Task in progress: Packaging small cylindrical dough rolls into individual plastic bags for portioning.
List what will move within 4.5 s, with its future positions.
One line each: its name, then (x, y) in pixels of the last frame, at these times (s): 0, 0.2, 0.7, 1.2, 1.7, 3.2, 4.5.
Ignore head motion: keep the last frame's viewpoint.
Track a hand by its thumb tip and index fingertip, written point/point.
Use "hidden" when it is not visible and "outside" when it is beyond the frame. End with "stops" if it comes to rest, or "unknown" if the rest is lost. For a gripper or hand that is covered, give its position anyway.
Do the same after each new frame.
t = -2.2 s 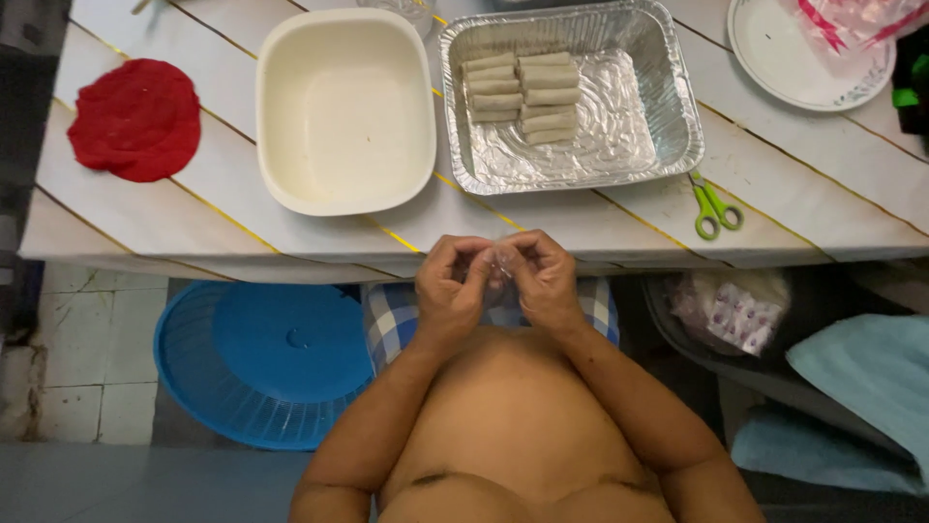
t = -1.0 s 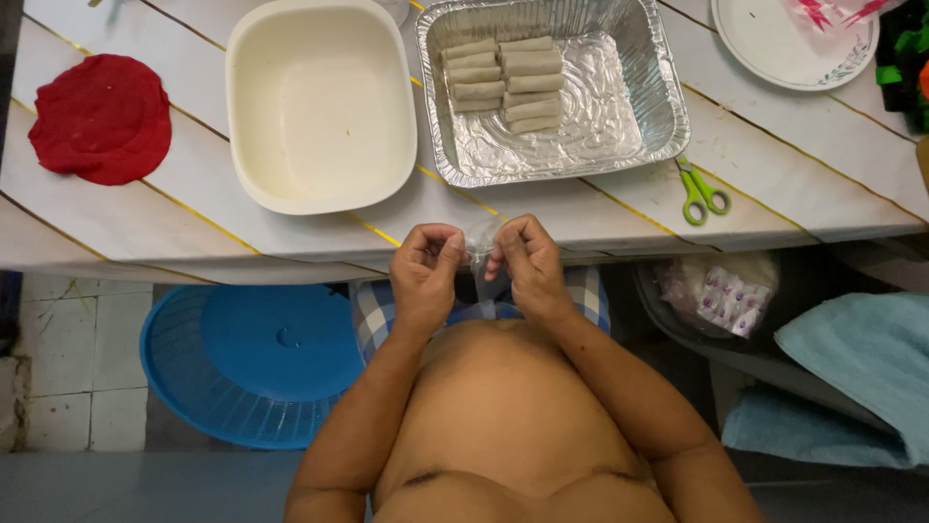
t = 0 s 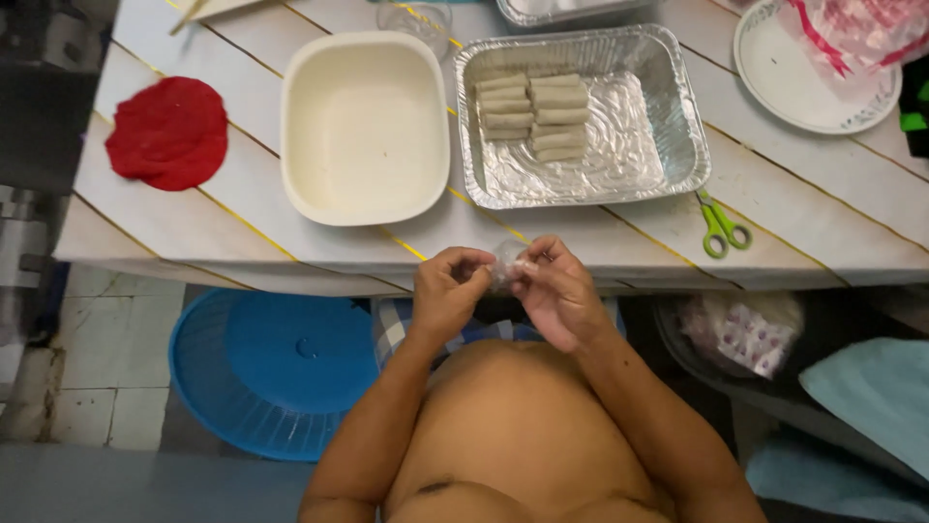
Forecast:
left hand: (486, 272)/(490, 260) (492, 269)/(490, 259) (511, 295)/(510, 282) (507, 279)/(496, 257) (475, 259)/(466, 255) (490, 267)/(486, 263) (513, 279)/(512, 271)
right hand: (526, 266)/(533, 251) (530, 263)/(537, 248) (526, 253)/(540, 238) (534, 251)/(552, 236) (508, 280)/(517, 258) (517, 306)/(525, 290) (516, 273)/(525, 268)

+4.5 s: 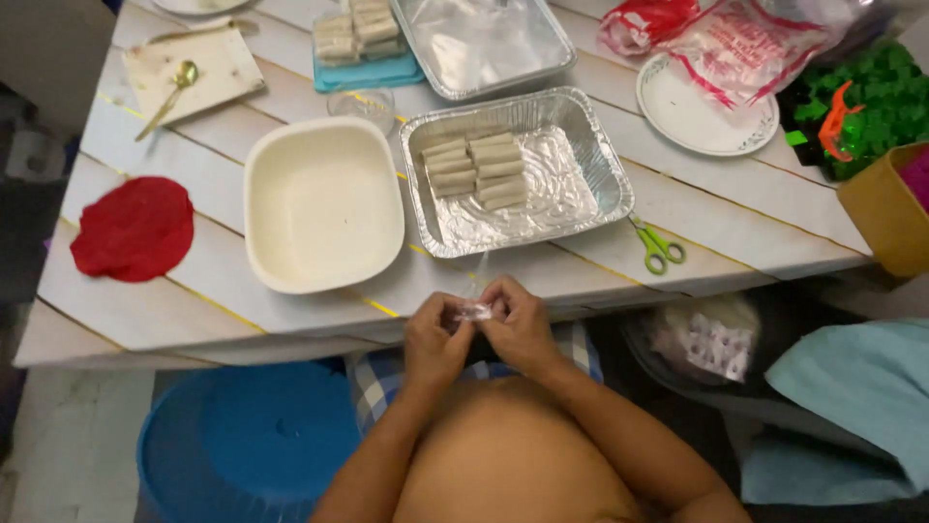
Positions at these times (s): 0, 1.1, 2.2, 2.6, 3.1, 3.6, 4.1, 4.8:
small clear plastic bag: (476, 305) (464, 318) (489, 302) (484, 315) (497, 308) (460, 311) (479, 317) (502, 308)
left hand: (473, 316)/(470, 308) (451, 296)/(439, 307) (475, 310)/(464, 312) (486, 325)/(486, 316) (508, 339)/(489, 328) (450, 292)/(438, 301) (468, 309)/(458, 327) (499, 328)/(489, 349)
right hand: (475, 310)/(483, 305) (466, 338)/(472, 330) (491, 289)/(489, 273) (472, 302)/(487, 304) (499, 280)/(501, 278) (464, 331)/(473, 330) (478, 312)/(502, 321) (494, 281)/(502, 289)

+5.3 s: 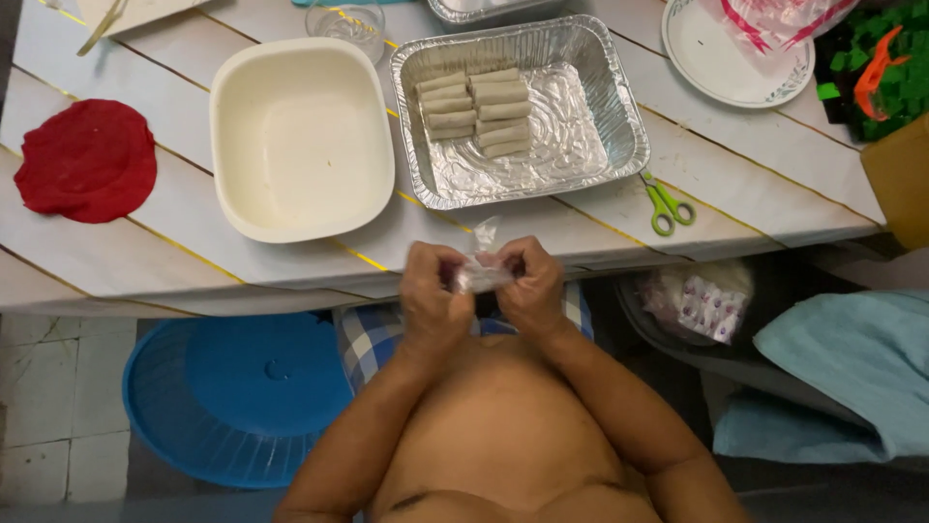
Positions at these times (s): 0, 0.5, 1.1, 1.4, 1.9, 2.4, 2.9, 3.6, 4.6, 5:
small clear plastic bag: (482, 264) (471, 266) (477, 269) (485, 267) (474, 267) (471, 267) (478, 269) (433, 261) (431, 245) (433, 246)
left hand: (462, 267)/(459, 264) (458, 261)/(456, 255) (451, 269)/(451, 269) (465, 274)/(463, 281) (459, 269)/(455, 261) (448, 269)/(448, 266) (468, 278)/(459, 274) (420, 270)/(410, 263) (423, 248)/(412, 243) (427, 249)/(414, 245)
right hand: (478, 257)/(499, 264) (482, 264)/(489, 259) (482, 256)/(496, 247) (500, 243)/(507, 240) (481, 254)/(492, 251) (475, 251)/(498, 246) (486, 247)/(495, 240) (472, 232)/(474, 206) (432, 90)/(418, 106) (430, 86)/(423, 98)

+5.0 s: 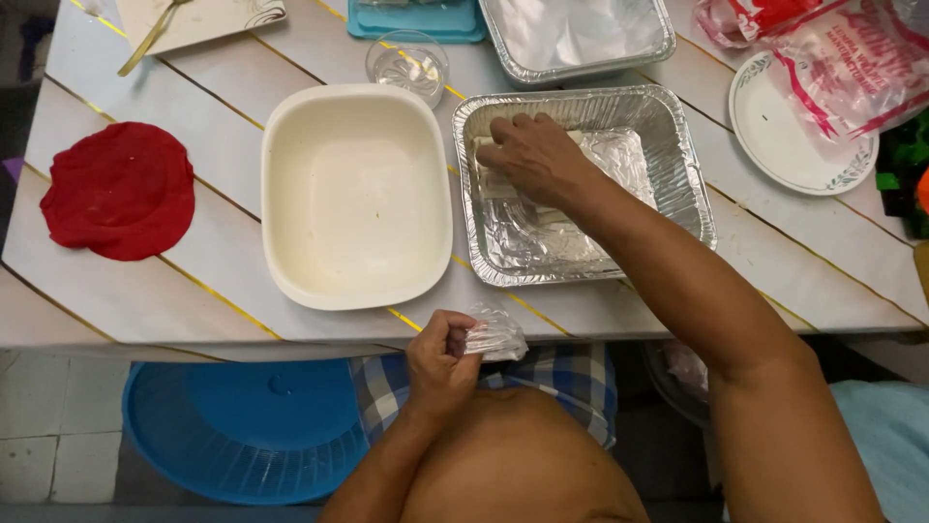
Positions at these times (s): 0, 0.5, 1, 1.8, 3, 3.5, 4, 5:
small clear plastic bag: (493, 334) (485, 328) (475, 320) (488, 327) (529, 340) (536, 348) (537, 353) (531, 371)
pale dough roll: hidden hidden (552, 166) (543, 379) (529, 349) (532, 349) (534, 343) (522, 353)
left hand: (486, 336)/(473, 331) (474, 325)/(465, 322) (462, 315)/(452, 315) (473, 323)/(463, 325) (523, 371)/(522, 353) (527, 379)/(529, 367) (531, 390)/(536, 379) (527, 368)/(515, 360)
right hand: (500, 157)/(490, 167) (515, 160)/(510, 151) (566, 167)/(568, 139) (550, 385)/(545, 332) (543, 343)/(542, 335) (534, 378)/(538, 335) (532, 370)/(543, 322) (529, 367)/(539, 364)

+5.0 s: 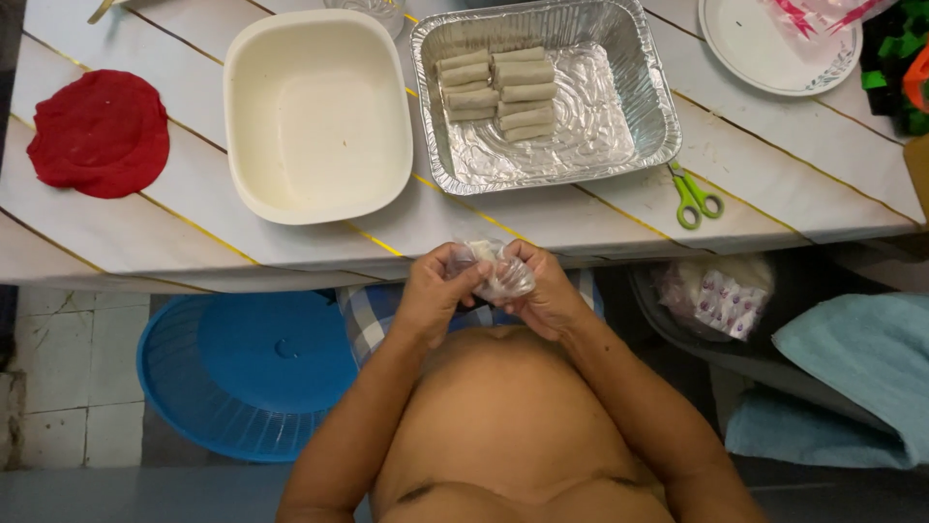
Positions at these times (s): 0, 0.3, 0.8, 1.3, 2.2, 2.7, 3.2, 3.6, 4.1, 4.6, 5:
small clear plastic bag: (493, 272) (485, 265) (474, 258) (473, 251) (474, 243) (468, 254) (471, 258) (472, 267) (473, 273) (484, 275) (490, 265)
pale dough roll: (488, 260) (485, 262) (470, 260) (475, 252) (469, 242) (452, 254) (453, 262) (451, 263) (459, 263) (465, 264) (458, 261)
left hand: (488, 266)/(478, 262) (482, 256)/(477, 256) (459, 241)/(461, 247) (459, 241)/(457, 245) (466, 256)/(455, 253) (471, 274)/(458, 264) (457, 269)/(455, 261) (418, 250)/(459, 259) (434, 259)/(465, 261) (441, 261)/(464, 260) (467, 279)/(459, 263)
right hand: (491, 267)/(504, 267) (503, 268)/(508, 265) (512, 267)/(524, 257) (477, 282)/(500, 255) (481, 274)/(491, 254) (468, 276)/(483, 285) (473, 275)/(475, 276) (477, 285)/(463, 279) (476, 298)/(465, 297) (477, 299)/(474, 303) (496, 282)/(486, 276)

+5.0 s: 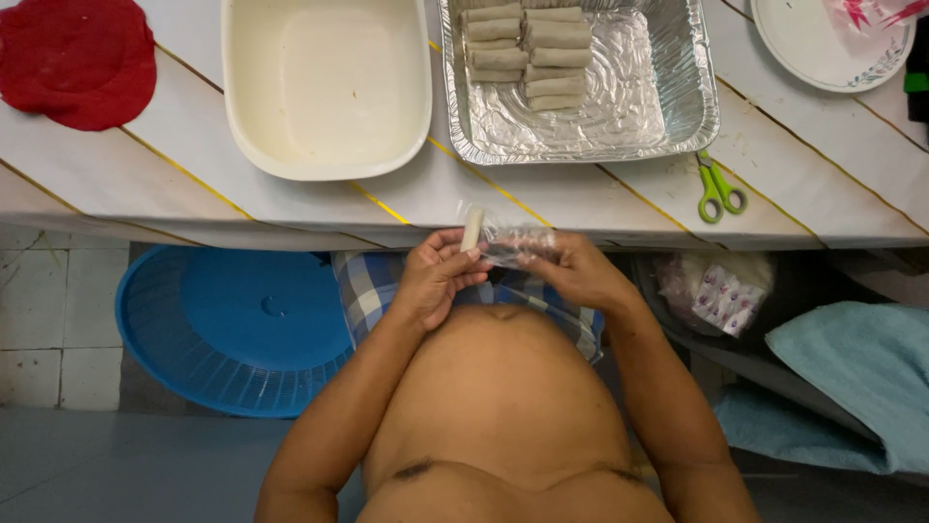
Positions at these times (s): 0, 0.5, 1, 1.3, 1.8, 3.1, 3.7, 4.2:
small clear plastic bag: (505, 240) (503, 252) (483, 223) (450, 214) (442, 206) (446, 215) (460, 233) (454, 222)
pale dough roll: (472, 232) (474, 249) (439, 237) (408, 230) (401, 223) (405, 230) (424, 237) (423, 218)
pale dough roll: (499, 60) (499, 60) (499, 60) (499, 60) (499, 60) (531, 194) (492, 238) (474, 224)
left hand: (478, 252)/(470, 234) (482, 239)/(482, 237) (442, 225)/(442, 223) (407, 216)/(412, 215) (401, 212)/(405, 212) (397, 216)/(409, 216) (417, 222)/(426, 227) (430, 205)/(426, 205)
right hand: (513, 259)/(502, 252) (510, 261)/(498, 242) (542, 229)/(534, 209) (548, 101)/(555, 73) (503, 57)/(494, 34) (528, 199)/(523, 181) (499, 247)/(490, 229) (489, 227)/(504, 171)

